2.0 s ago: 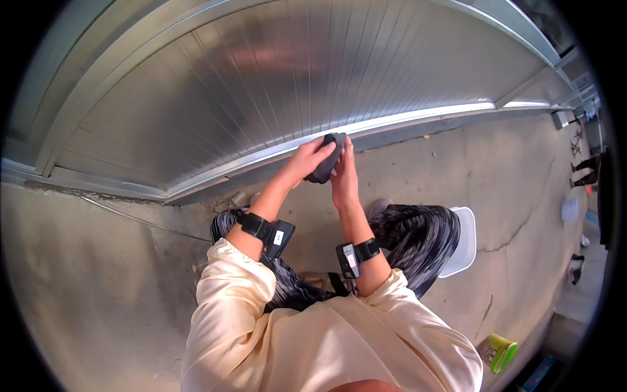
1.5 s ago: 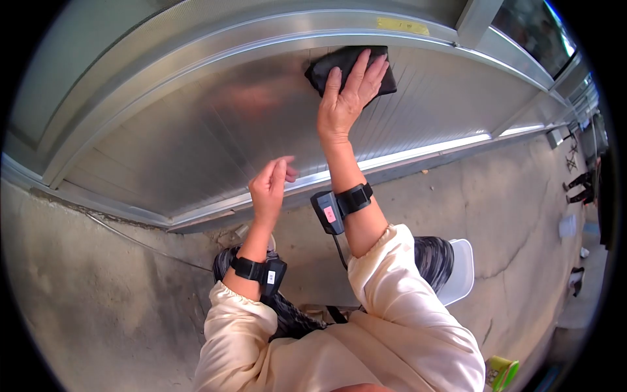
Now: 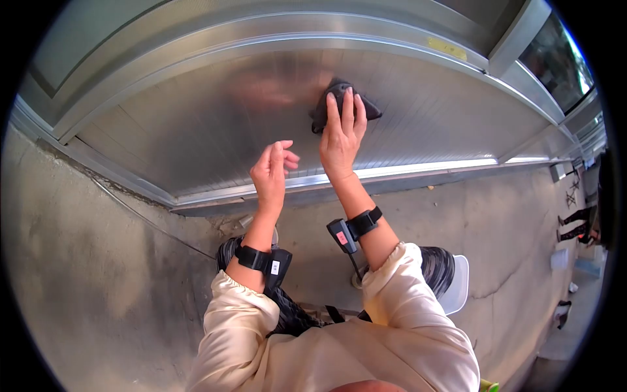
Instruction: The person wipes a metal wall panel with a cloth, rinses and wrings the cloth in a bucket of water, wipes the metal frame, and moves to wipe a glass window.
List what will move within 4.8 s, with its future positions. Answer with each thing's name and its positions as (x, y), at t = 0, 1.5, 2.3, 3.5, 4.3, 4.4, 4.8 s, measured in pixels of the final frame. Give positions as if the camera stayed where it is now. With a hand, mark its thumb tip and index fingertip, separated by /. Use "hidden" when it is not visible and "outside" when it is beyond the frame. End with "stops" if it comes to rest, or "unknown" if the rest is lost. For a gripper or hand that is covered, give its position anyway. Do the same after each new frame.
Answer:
dark grey and pink cleaning cloth: (343, 106) (400, 84) (410, 98) (355, 125) (348, 159) (377, 141) (363, 142)
left hand: (277, 143)/(290, 144) (287, 141)/(299, 143) (291, 143)/(302, 145) (284, 140)/(296, 142) (273, 137)/(286, 138) (274, 137)/(287, 137) (245, 132)/(260, 131)
right hand: (333, 123)/(329, 97) (406, 101)/(416, 69) (408, 118)/(422, 88) (360, 140)/(358, 112) (351, 167)/(363, 145) (376, 146)/(399, 134) (372, 139)/(389, 140)

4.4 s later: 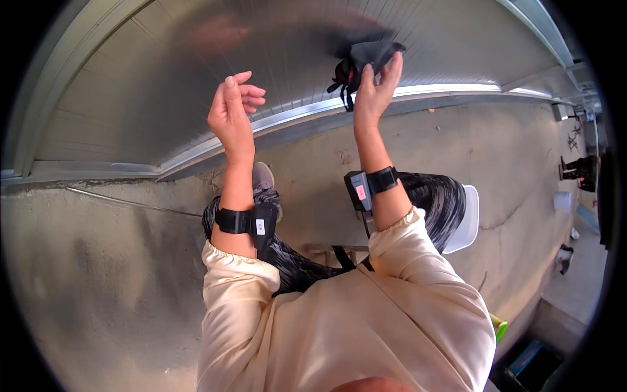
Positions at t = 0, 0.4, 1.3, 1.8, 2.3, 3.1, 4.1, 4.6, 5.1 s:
dark grey and pink cleaning cloth: (367, 61) (350, 64) (328, 88) (288, 60) (382, 97) (320, 105) (315, 113) (412, 22) outside
left hand: (227, 79)/(247, 75) (189, 85)/(212, 77) (182, 85)/(205, 75) (182, 83)/(207, 74) (202, 72)/(221, 66) (252, 59)/(267, 58) (239, 63)/(256, 61) (249, 62)/(266, 62) (245, 63)/(265, 63)
right hand: (367, 67)/(395, 52) (361, 59)/(382, 60) (340, 78)/(338, 74) (279, 78)/(276, 59) (385, 96)/(394, 90) (325, 99)/(336, 96) (328, 96)/(328, 92) (408, 22)/(424, 18) outside

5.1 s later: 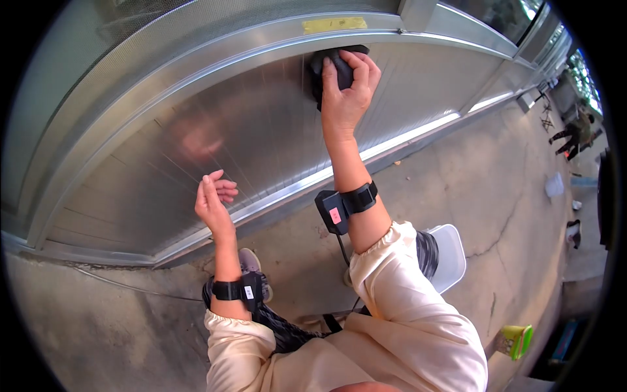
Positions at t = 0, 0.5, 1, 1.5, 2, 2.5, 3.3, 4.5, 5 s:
dark grey and pink cleaning cloth: (334, 71) (356, 75) (353, 96) (338, 133) (343, 147) (397, 66) (354, 149) (293, 95) (307, 93)
right hand: (330, 66)/(343, 60) (360, 57)/(373, 60) (362, 82)/(372, 83) (349, 119)/(356, 119) (350, 134)/(356, 133) (403, 62)/(413, 53) (359, 143)/(365, 135) (299, 113)/(290, 83) (319, 112)/(310, 83)

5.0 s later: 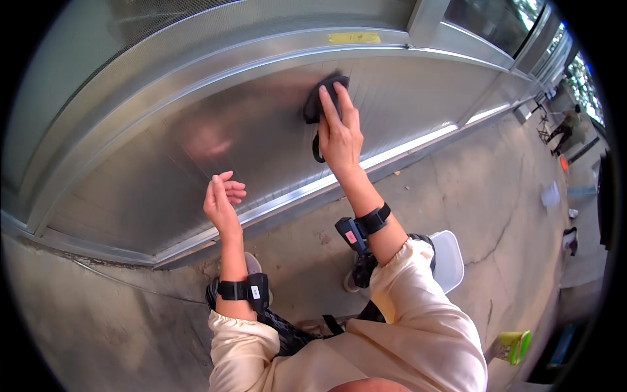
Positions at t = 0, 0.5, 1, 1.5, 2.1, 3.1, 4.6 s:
dark grey and pink cleaning cloth: (324, 98) (396, 86) (417, 84) (403, 105) (400, 88) (331, 182) (368, 168)
left hand: (214, 177)/(230, 173) (221, 175)/(236, 172) (226, 173)/(240, 172) (227, 173)/(242, 171) (223, 176)/(238, 173) (234, 174)/(247, 174) (278, 212)/(276, 201)
right hand: (334, 117)/(328, 88) (397, 93)/(411, 70) (417, 87)/(430, 71) (409, 98)/(419, 89) (401, 90)/(413, 71) (337, 171)/(337, 163) (371, 160)/(377, 162)

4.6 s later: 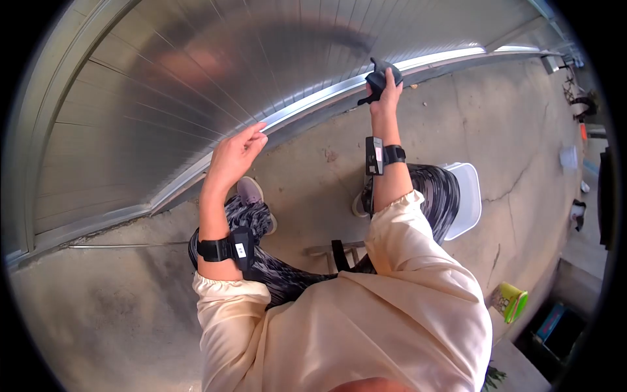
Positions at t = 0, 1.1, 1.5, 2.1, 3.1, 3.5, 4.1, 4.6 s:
dark grey and pink cleaning cloth: (382, 79) (295, 111) (331, 98) (339, 104) (221, 173) (268, 164) (265, 152) (263, 144)
left hand: (264, 140)/(263, 125) (267, 129)/(268, 114) (265, 131)/(265, 117) (290, 165)/(288, 157) (284, 177)/(278, 175) (285, 176)/(279, 172) (294, 167)/(289, 165) (300, 174)/(292, 175)
right hand: (387, 70)/(394, 73) (291, 116)/(309, 97) (326, 101)/(341, 90) (337, 100)/(353, 96) (230, 175)/(218, 171) (277, 161)/(268, 147) (291, 150)/(303, 131) (257, 143)/(281, 133)

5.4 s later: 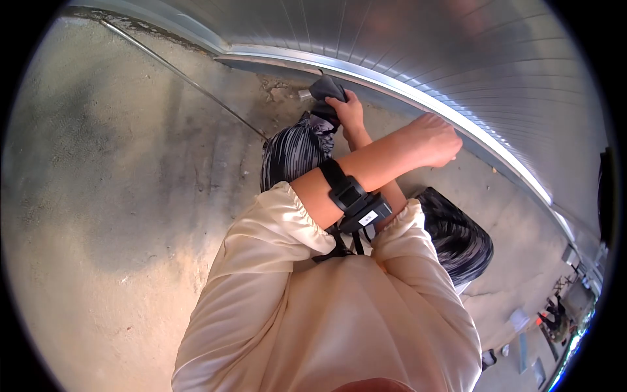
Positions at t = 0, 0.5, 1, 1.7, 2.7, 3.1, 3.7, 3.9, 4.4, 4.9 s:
dark grey and pink cleaning cloth: (327, 93) (518, 240) (463, 298) (449, 267) (455, 271) (446, 256) (455, 286) (454, 286) (463, 281) (449, 259)
left hand: (450, 158)/(440, 149) (465, 118)/(479, 116) (497, 205)/(508, 198) (495, 284)/(495, 273) (457, 272)/(451, 275) (458, 271)/(450, 255) (462, 271)/(448, 255) (460, 271)/(451, 269) (468, 272)/(455, 274) (468, 273)/(457, 260)
right hand: (332, 97)/(347, 90) (534, 237)/(517, 240) (470, 300)/(466, 294) (450, 274)/(453, 264) (461, 273)/(457, 271) (440, 256)/(444, 253) (463, 296)/(462, 289) (466, 292)/(464, 289) (472, 284)/(467, 278) (443, 263)/(438, 261)

